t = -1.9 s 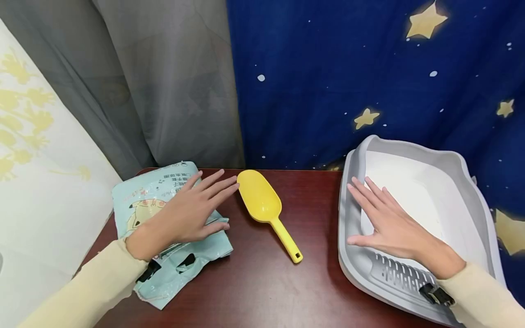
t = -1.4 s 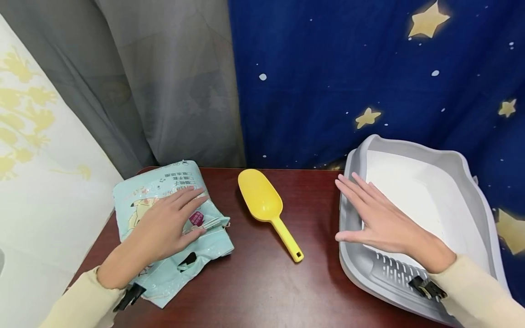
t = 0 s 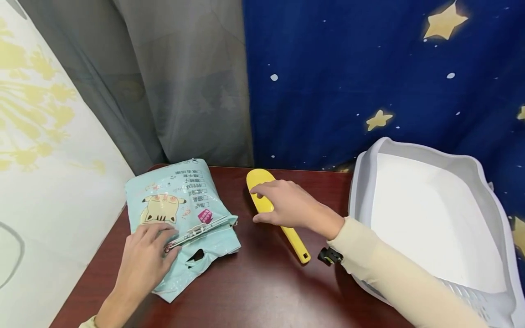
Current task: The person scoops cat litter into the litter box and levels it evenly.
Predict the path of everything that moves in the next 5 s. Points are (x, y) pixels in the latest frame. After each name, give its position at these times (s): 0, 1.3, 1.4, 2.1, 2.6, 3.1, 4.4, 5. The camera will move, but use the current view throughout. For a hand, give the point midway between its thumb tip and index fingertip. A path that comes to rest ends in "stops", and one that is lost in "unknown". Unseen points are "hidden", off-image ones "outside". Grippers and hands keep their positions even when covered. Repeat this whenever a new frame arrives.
left hand: (172, 243) (169, 246) (169, 246) (168, 247) (168, 249) stops
right hand: (248, 207) (218, 224) (217, 223) (211, 226) (196, 234) (192, 235) stops

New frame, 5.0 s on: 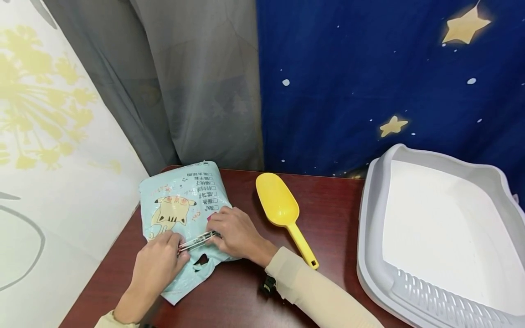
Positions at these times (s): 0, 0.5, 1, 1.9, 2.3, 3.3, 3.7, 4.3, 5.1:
metal bag clip: (203, 240) (201, 239) (201, 239) (202, 234) (206, 228) (224, 215) (240, 222) (257, 233) (263, 248)
right hand: (202, 239) (202, 239) (203, 238) (208, 230) (209, 227) (228, 220) (240, 224) (254, 234) (259, 249)

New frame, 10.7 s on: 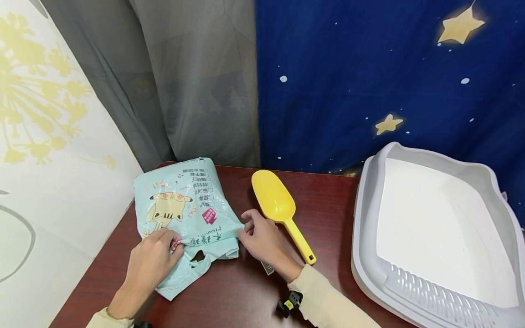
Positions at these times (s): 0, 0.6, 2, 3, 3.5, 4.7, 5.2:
left hand: (172, 246) (172, 246) (172, 246) (173, 244) (175, 240) (185, 239) (194, 248)
right hand: (234, 225) (231, 227) (225, 216) (225, 214) (227, 219) stops

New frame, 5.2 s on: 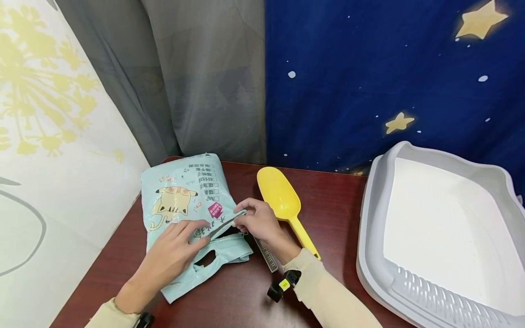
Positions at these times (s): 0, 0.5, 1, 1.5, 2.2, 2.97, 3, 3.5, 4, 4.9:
light blue cat litter bag: (190, 212) (191, 212) (191, 212) (191, 212) (191, 210) (191, 208) (191, 208) (192, 207) (196, 203) (195, 203)
left hand: (199, 243) (194, 238) (196, 242) (197, 241) (195, 235) (196, 231) (196, 231) (199, 229) (207, 225) (209, 223)
right hand: (228, 217) (228, 216) (230, 216) (229, 213) (229, 214) (232, 213) (232, 213) (235, 211) (242, 204) (244, 206)

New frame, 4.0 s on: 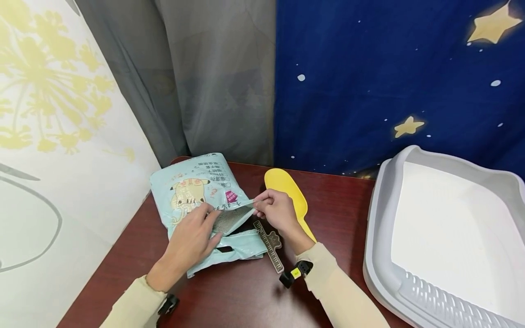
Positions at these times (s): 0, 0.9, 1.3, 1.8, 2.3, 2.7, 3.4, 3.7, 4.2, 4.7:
yellow plastic scoop: (295, 202) (295, 202) (295, 202) (295, 202) (292, 208) (292, 207) (293, 206) (293, 200) (291, 203) (281, 230)
right hand: (249, 203) (251, 206) (264, 206) (292, 218) (304, 236) (303, 239) (304, 229) (305, 226) (313, 231) (311, 255)

